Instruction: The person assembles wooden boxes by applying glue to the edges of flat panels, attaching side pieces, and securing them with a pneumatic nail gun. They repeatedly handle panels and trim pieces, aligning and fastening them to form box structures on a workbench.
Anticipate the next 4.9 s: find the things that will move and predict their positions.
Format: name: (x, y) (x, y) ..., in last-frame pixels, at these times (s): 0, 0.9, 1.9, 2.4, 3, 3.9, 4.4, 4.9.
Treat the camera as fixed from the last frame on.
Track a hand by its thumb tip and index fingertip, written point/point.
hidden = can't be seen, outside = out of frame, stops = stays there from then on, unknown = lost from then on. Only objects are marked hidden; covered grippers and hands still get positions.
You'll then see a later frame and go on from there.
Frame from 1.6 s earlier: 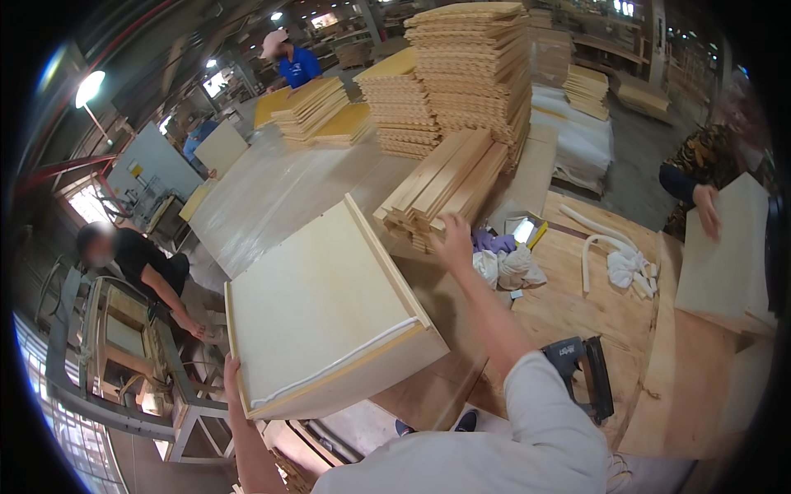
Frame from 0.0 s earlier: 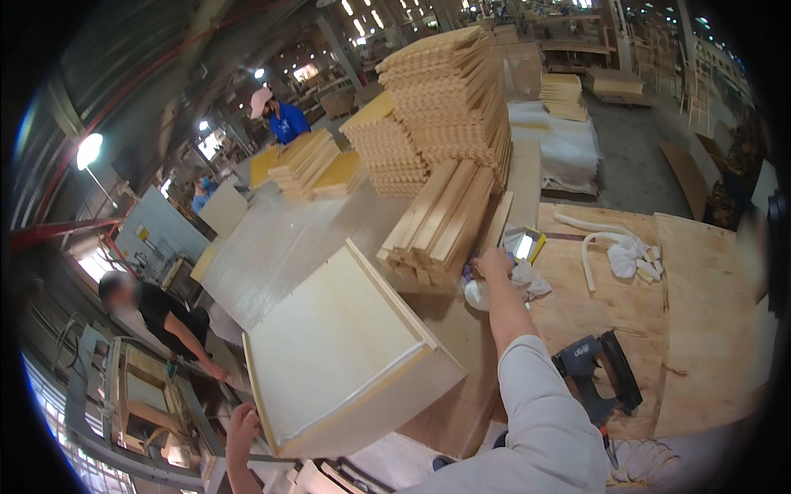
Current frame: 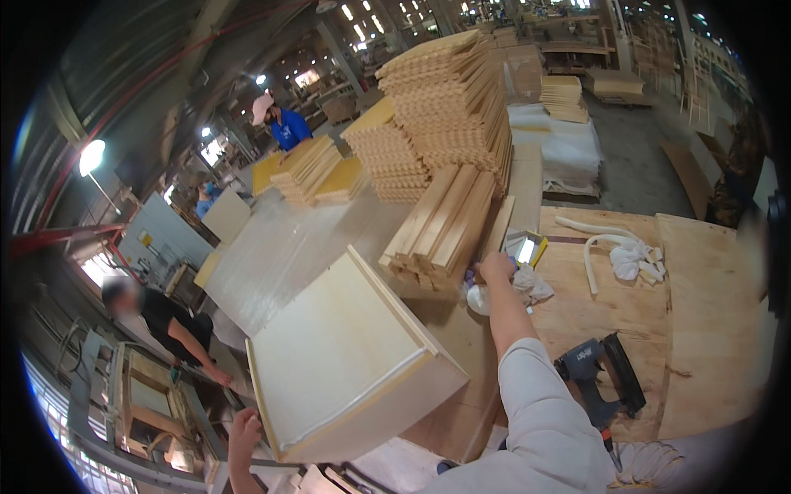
wooden drawer box with glued edge: (350, 358) (339, 361) (339, 361) (339, 361) (339, 355) (313, 360) (317, 356) (318, 347)
flat wooden slat: (499, 228) (383, 203) (333, 391) (342, 399) (338, 396) (296, 401) (302, 398) (296, 403)
gray pneumatic nail gun: (602, 379) (602, 379) (602, 379) (602, 379) (602, 379) (601, 375) (562, 403) (442, 424)
left hand: (256, 420)/(257, 413) (410, 322)/(393, 277) (330, 404)/(316, 391) (338, 414)/(323, 400) (334, 419)/(307, 397) (364, 417)/(353, 392) (367, 409)/(361, 393) (349, 412)/(347, 396)
right hand: (479, 267)/(493, 262) (405, 359)/(411, 313) (379, 366)/(362, 355) (389, 376)/(373, 368) (383, 401)/(364, 386) (589, 389)/(607, 351) (567, 418)/(569, 402) (453, 443)/(436, 425)

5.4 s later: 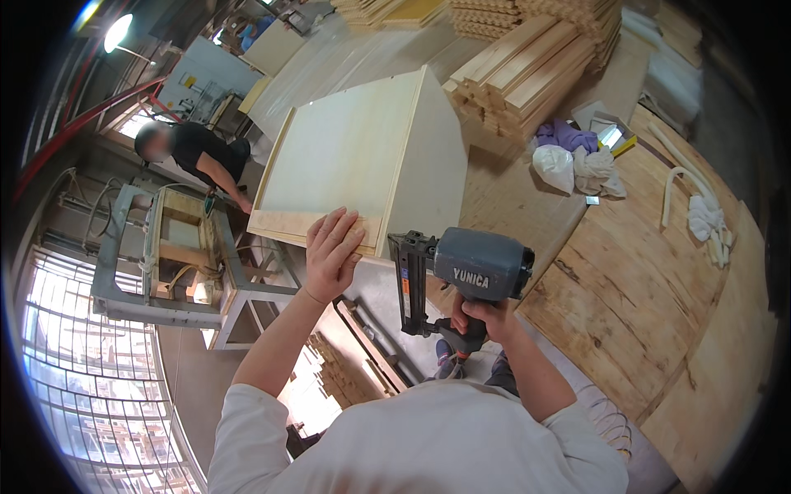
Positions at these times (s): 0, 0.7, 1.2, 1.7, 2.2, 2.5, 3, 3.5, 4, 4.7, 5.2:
wooden drawer box with glued edge: (358, 167) (349, 167) (352, 176) (356, 177) (359, 175) (365, 176) (379, 167) (381, 171) (386, 170) (382, 176) (404, 159)
flat wooden slat: (309, 227) (306, 229) (337, 213) (343, 206) (341, 205) (347, 202) (373, 190) (364, 196) (376, 191) (350, 207) (387, 186)
gray pneumatic nail gun: (463, 282) (468, 299) (453, 289) (450, 286) (416, 282) (423, 279) (419, 285) (395, 278) (385, 291) (344, 294) (412, 341)
left hand: (361, 249)/(363, 230) (372, 235)/(374, 214) (393, 221)/(398, 203) (395, 220)/(401, 201) (331, 224)/(335, 208) (333, 222)/(337, 207) (361, 218)/(364, 197) (331, 226)/(333, 209) (333, 224)/(340, 203) (297, 251)/(297, 229) (300, 208)/(296, 177)
right hand: (464, 309)/(451, 296) (458, 325)/(454, 322) (427, 301)/(430, 303) (430, 292)/(430, 296) (405, 293)/(410, 292) (409, 289)/(414, 288) (415, 288)/(417, 292) (381, 293)/(395, 283) (381, 301)/(384, 303) (337, 307)/(340, 295) (402, 345)/(407, 342)

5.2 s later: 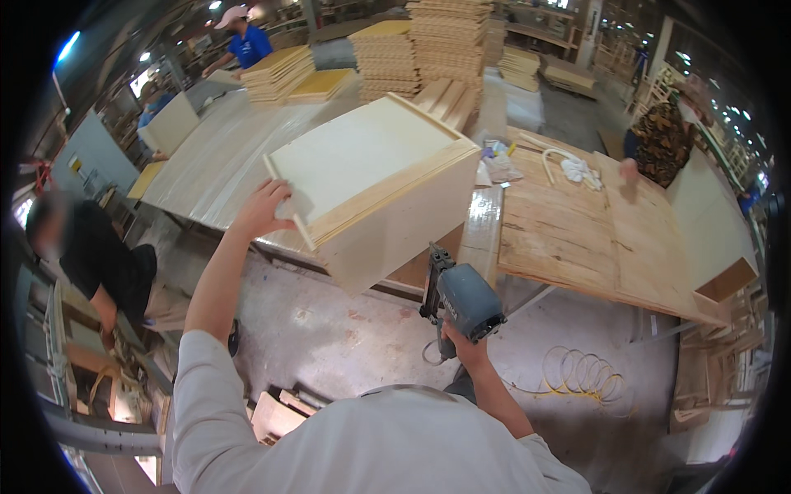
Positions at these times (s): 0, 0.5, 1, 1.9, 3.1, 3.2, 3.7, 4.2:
wooden drawer box with glued edge: (373, 185) (349, 201) (371, 202) stops
flat wooden slat: (391, 189) (412, 177) (439, 168) (444, 164) stops
gray pneumatic nail gun: (461, 300) (498, 294) (477, 302) (573, 268) (564, 252) stops
left hand: (296, 226)/(294, 193) (369, 259)/(338, 241) (411, 249)/(393, 235) (449, 280)/(449, 267) (505, 199)/(500, 199) (502, 192)/(498, 189) (502, 188)/(496, 188) (546, 227)/(540, 225)
right hand: (444, 322)/(448, 316) (476, 320)/(476, 318) (455, 317)/(461, 297) (598, 269)/(580, 253) (582, 244)/(568, 237) (581, 247)/(566, 239) (578, 246)/(571, 253) (576, 245)/(570, 252)

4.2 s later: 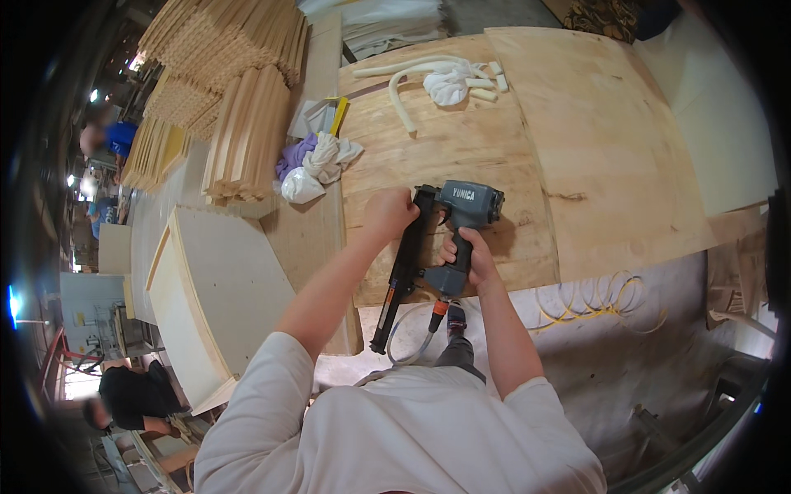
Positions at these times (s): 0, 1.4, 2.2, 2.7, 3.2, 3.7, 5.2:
wooden drawer box with glued edge: (213, 303) (213, 303) (213, 303) (212, 318) (208, 326) (198, 334) (134, 322)
flat wooden slat: (195, 306) (195, 306) (195, 306) (188, 322) (185, 334) (176, 335) (163, 380)
gray pneumatic nail gun: (442, 243) (443, 251) (350, 376) (317, 372) (333, 374) (405, 238) (415, 214)
left hand: (414, 207)/(407, 206) (316, 279)/(336, 266) (246, 387)/(229, 381) (232, 375)/(221, 372) (231, 377)/(223, 373) (231, 375)/(227, 372) (153, 410)/(141, 379)
right hand: (463, 226)/(455, 241) (477, 218)/(464, 235) (358, 400)/(344, 374) (319, 392)/(312, 379) (329, 388)/(330, 381) (394, 263)/(404, 216) (169, 163)/(157, 178)

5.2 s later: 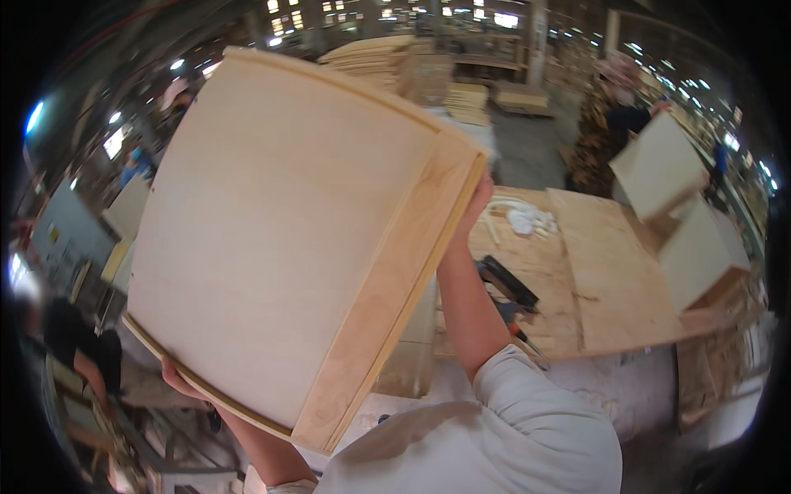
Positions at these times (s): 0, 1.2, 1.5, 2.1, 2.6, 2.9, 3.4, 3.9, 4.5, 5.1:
wooden drawer box with glued edge: (297, 241) (661, 263) (599, 233) stops
flat wooden slat: (386, 290) (680, 287) (681, 279) hidden hidden hidden hidden hidden hidden hidden
gray pneumatic nail gun: (507, 294) (507, 294) (507, 294) (483, 288) stops
beige cloth rag: (440, 240) (440, 240) (440, 240) (440, 240) (440, 240) (440, 240) (440, 240) (440, 240) (429, 240) (407, 237)
left hand: (169, 359)/(170, 318) (602, 257)/(599, 254) (481, 292)/(482, 286) (368, 399)/(366, 374) (369, 398)/(371, 371) (362, 403)/(364, 376) (357, 409)/(352, 381) (352, 406)/(336, 380) (320, 326)/(363, 309) (427, 268)/(421, 255)
right hand: (479, 167)/(453, 165) (711, 313)/(714, 312) (634, 321)/(632, 306) (476, 309)/(487, 283) (488, 302)/(499, 282) (485, 304)/(495, 284) (485, 305)/(493, 284) (482, 304)/(492, 284) (433, 243)/(430, 225) (419, 225)/(413, 217)

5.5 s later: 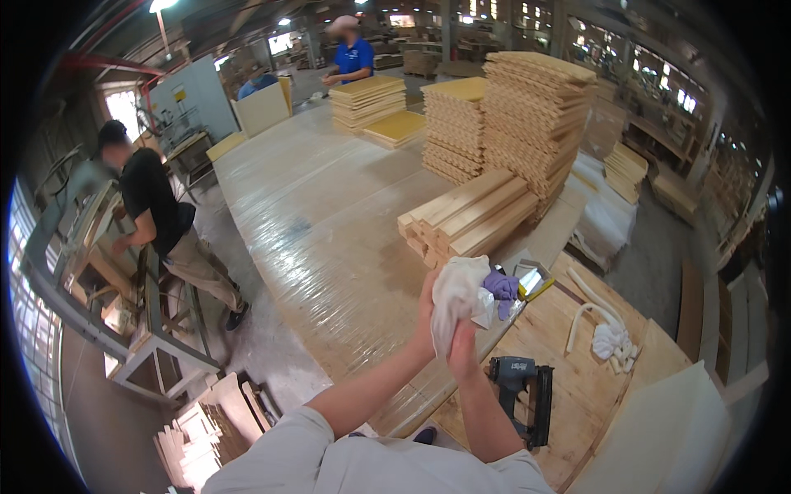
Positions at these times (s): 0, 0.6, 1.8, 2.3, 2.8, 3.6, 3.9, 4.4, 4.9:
gray pneumatic nail gun: (523, 395) (523, 395) (523, 395) (523, 395) (522, 393) (522, 393) (518, 391) (535, 391) (401, 367)
beige cloth rag: (460, 296) (445, 317) (470, 323) (539, 276) (512, 304) (512, 304) (512, 304) (512, 304) hidden
wooden drawer box with dovetail joints: hidden (157, 246) (157, 246) (157, 246) (157, 246) (223, 238) (207, 338) (107, 408) (140, 346)
left hand: (464, 299)/(449, 264) (451, 303)/(448, 281) (469, 361)/(466, 342) (387, 363)/(390, 346) (273, 316)/(265, 304) (286, 259)/(281, 256) (318, 331)/(314, 320) (301, 383)/(301, 368) (305, 384)/(305, 368)
right hand: (464, 316)/(451, 289) (507, 306)/(479, 248) (480, 310)/(461, 302) (525, 272)/(531, 275) (519, 371)/(544, 357) (507, 405)/(541, 381) (499, 397)/(532, 368) (536, 395)/(544, 375) (435, 343)/(461, 314)

